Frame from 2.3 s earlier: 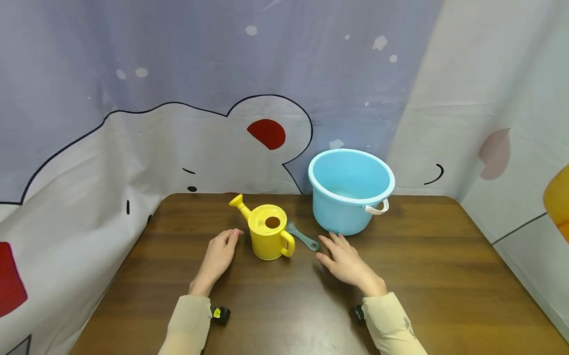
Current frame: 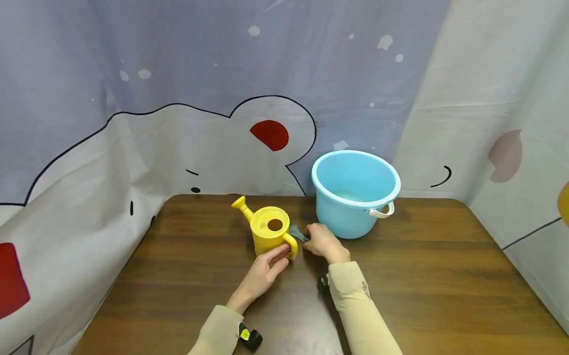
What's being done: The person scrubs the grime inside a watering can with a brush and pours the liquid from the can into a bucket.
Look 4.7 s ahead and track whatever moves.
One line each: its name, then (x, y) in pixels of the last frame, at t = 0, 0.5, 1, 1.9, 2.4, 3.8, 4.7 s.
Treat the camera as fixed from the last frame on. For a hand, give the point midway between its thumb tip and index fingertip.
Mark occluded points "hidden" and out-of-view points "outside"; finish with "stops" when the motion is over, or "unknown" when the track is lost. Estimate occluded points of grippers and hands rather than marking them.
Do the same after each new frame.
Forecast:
yellow watering can: (270, 234) (270, 233) (269, 232) (266, 221) (264, 222) (266, 221) (270, 222)
small gray-green brush: (300, 235) (300, 236) (301, 236) (298, 230) (299, 221) (293, 217) (291, 223)
left hand: (288, 251) (297, 247) (297, 244) (277, 244) (268, 244) (268, 247) (269, 250)
right hand: (305, 241) (309, 243) (309, 246) (308, 238) (313, 230) (308, 217) (296, 222)

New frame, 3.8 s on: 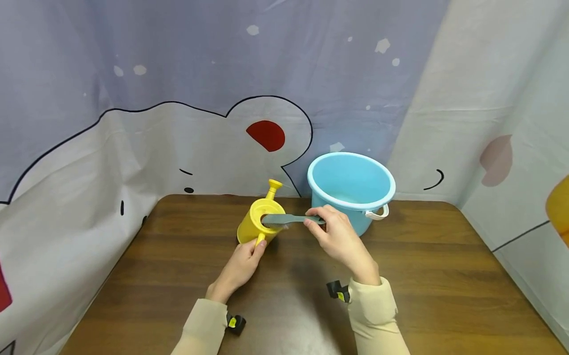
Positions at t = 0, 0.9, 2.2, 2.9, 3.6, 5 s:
yellow watering can: (261, 222) (266, 224) (268, 231) stops
small gray-green brush: (292, 219) (286, 225) (283, 232) (288, 234) (287, 240) (283, 237)
left hand: (263, 249) (264, 252) (270, 258) stops
right hand: (305, 219) (293, 223) (284, 231) (291, 233) (296, 232) (287, 236)

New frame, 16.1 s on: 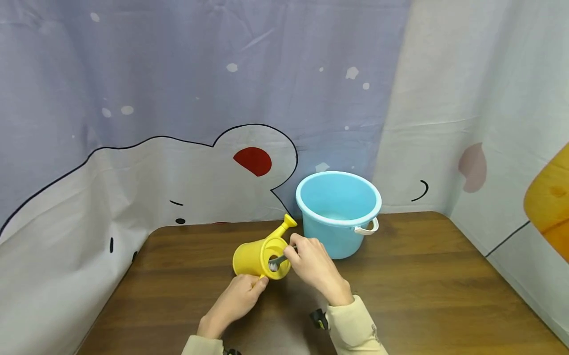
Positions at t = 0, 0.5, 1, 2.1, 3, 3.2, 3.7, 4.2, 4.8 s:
right hand: (291, 250) (285, 253) (277, 255) (285, 252) (277, 261) stops

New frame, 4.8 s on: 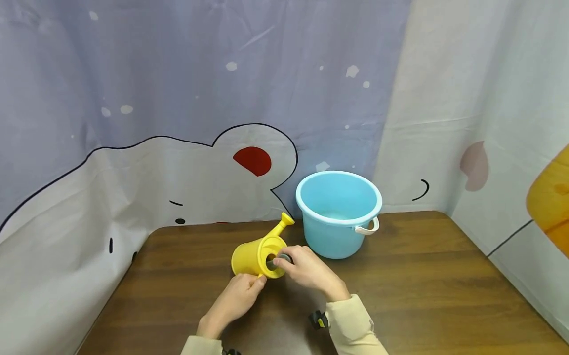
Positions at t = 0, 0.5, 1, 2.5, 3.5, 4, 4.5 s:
right hand: (276, 262) (280, 259) (291, 257) (286, 258) (278, 264) (286, 264) (277, 263)

